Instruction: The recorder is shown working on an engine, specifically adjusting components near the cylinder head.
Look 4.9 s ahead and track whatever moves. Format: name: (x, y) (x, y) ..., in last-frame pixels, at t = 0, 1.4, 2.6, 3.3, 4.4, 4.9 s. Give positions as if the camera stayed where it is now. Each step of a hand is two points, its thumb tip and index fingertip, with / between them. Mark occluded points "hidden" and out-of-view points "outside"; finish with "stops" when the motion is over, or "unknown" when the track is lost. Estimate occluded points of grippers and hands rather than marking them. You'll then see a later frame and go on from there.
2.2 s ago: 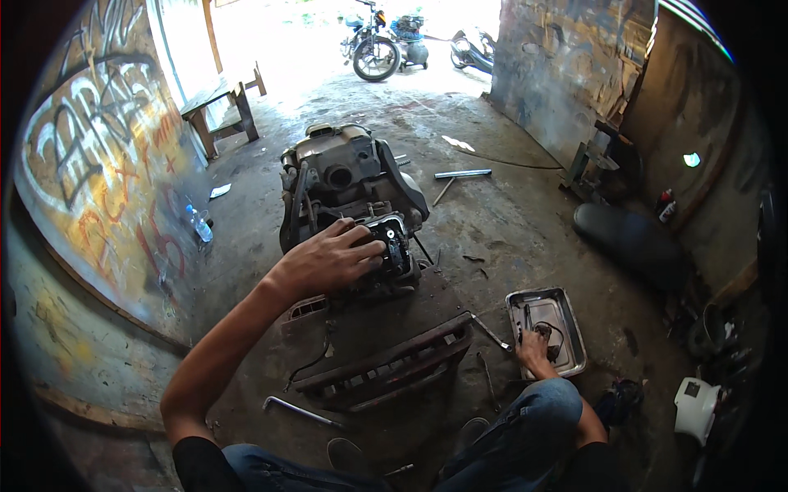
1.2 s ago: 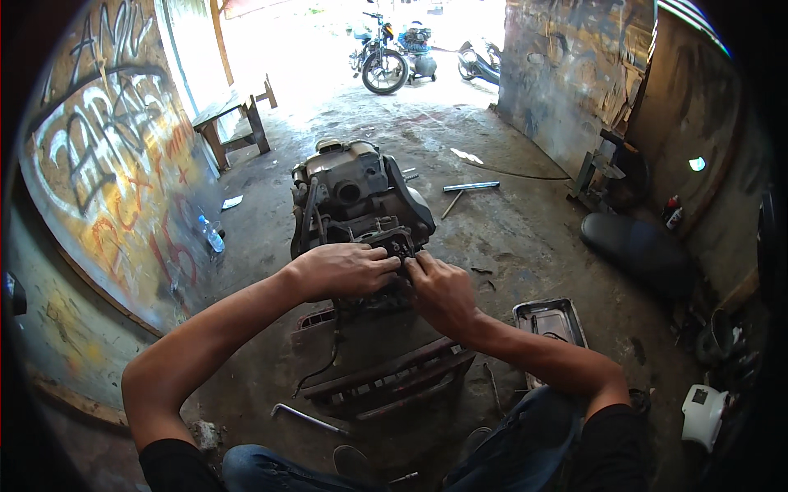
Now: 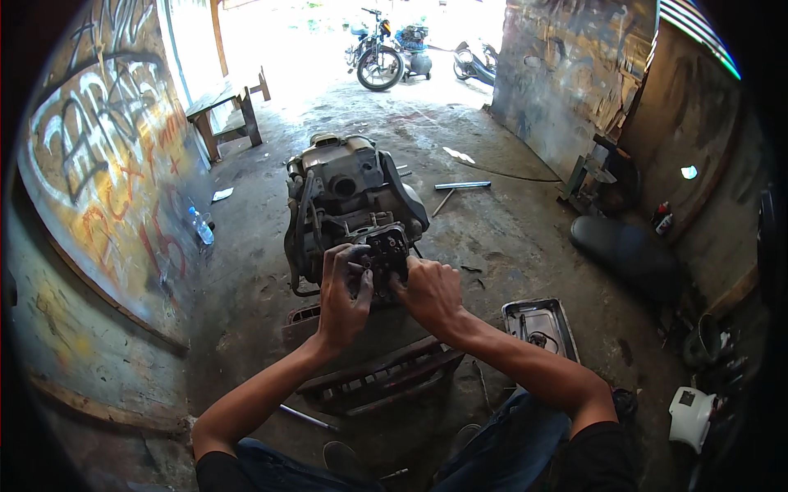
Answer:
curved black chain guide: (412, 252) (527, 334) (407, 276) (406, 272) (408, 274) (426, 267)
left hand: (365, 273)/(363, 249) (401, 289)/(381, 236) (396, 299)/(386, 273) (394, 303)/(390, 279) (395, 307)/(396, 289) (414, 317)/(410, 289)
right hand: (394, 276)/(412, 276) (517, 350)/(527, 347) (400, 295)/(407, 270) (401, 293)/(402, 274) (398, 295)/(401, 270) (424, 272)/(421, 269)

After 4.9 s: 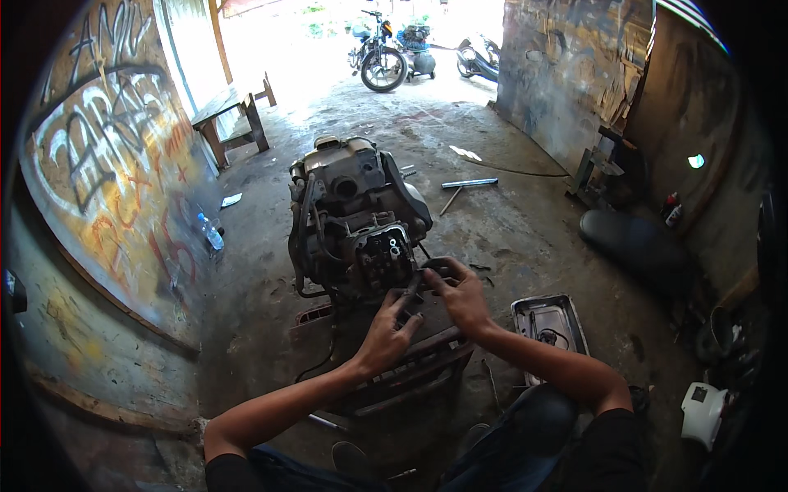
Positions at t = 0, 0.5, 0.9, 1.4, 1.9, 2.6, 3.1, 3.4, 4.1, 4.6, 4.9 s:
curved black chain guide: (430, 266) (544, 336) (536, 325) (421, 262) (415, 264) (444, 267) (494, 388) hidden hidden hidden hidden
left hand: (419, 316)/(415, 289) (378, 339)/(389, 325) (355, 288)/(360, 268) (398, 270)/(395, 232) (395, 270)/(391, 233) (399, 276)/(393, 233) (410, 276)/(397, 230) (407, 279)/(394, 235) (405, 276)/(390, 236) (408, 275)/(394, 238) (392, 266)/(383, 231)
right hand: (428, 271)/(425, 268) (539, 337)/(549, 334) (528, 334)/(535, 327) (413, 276)/(415, 262) (406, 279)/(410, 262) (440, 279)/(440, 274) (493, 391)/(500, 384) (487, 419)/(503, 402) (504, 429)/(521, 413) (514, 457)/(533, 445) (531, 476)/(555, 468)

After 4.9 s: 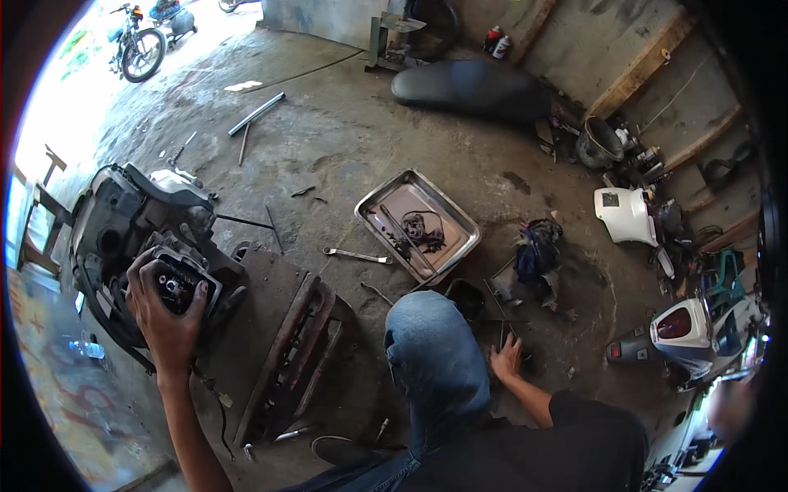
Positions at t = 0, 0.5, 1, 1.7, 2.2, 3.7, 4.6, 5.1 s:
long screwdriver with dark green handle: (502, 338) (509, 335) (515, 331) (280, 351) (274, 360) (287, 351) (267, 365) (260, 365)
left hand: (196, 287)/(162, 263) (221, 281)/(178, 251) (210, 285)/(175, 254) (197, 292)/(175, 262) (193, 298)/(170, 265) (192, 294)/(171, 273) (192, 299)/(170, 275) (196, 294)/(173, 272)
right hand: (493, 350)/(510, 332) (516, 337)/(525, 326) (538, 314)/(532, 317) (336, 376)/(316, 359) (305, 385)/(281, 368) (323, 378)/(302, 369) (301, 393)/(281, 380) (286, 384)/(267, 376)

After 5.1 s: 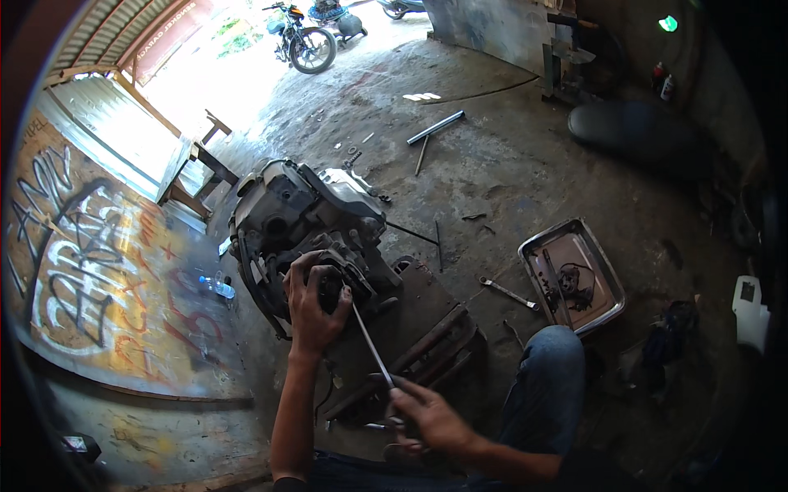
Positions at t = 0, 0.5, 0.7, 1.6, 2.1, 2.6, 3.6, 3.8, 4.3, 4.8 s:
long screwdriver with dark green handle: (382, 368) (609, 332) hidden hidden hidden hidden hidden hidden hidden hidden
left hand: (346, 292)/(330, 269) (349, 288)/(338, 259) (352, 282)/(348, 256) (378, 243)/(372, 233) (372, 242)/(372, 239) (368, 238)/(370, 239) (355, 272)/(378, 264) (352, 274)/(372, 268) (343, 266)/(354, 261) (347, 265)/(361, 261)
right hand: (397, 392)/(383, 378) (595, 355)/(586, 336) (596, 378)/(598, 363) (376, 291)/(369, 270) (377, 284)/(371, 262) (374, 290)/(368, 258) stops

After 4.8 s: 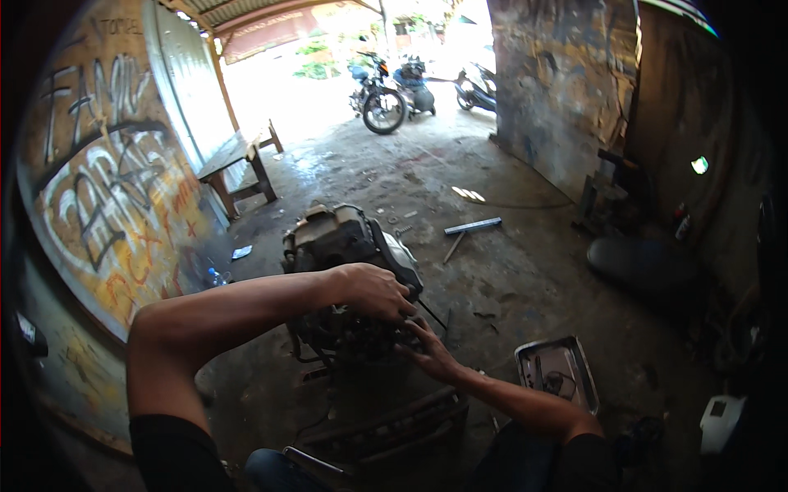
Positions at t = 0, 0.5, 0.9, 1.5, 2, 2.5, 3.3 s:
left hand: (385, 317)/(396, 318) (389, 317)/(398, 317) (388, 317)/(395, 314) (381, 337)/(392, 321) (387, 336)/(400, 320) (389, 341)/(403, 326) (389, 334)/(375, 307)
right hand: (394, 349)/(397, 323) (398, 348)/(400, 323) (399, 347)/(401, 322) (401, 353)/(404, 336) (397, 348)/(404, 341) (394, 350)/(404, 344) (394, 343)/(399, 325)

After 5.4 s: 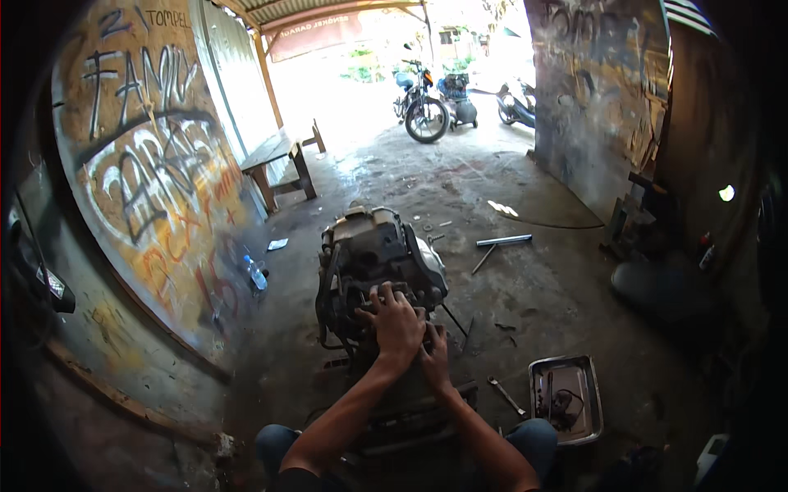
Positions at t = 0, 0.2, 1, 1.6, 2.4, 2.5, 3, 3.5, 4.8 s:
left hand: (418, 310)/(393, 297) (414, 310)/(390, 296) (411, 308)/(384, 290) (411, 307)/(382, 287) (411, 316)/(398, 284) (402, 316)/(398, 294) (406, 314)/(415, 306) (404, 322)/(421, 310) (407, 322)/(409, 317)

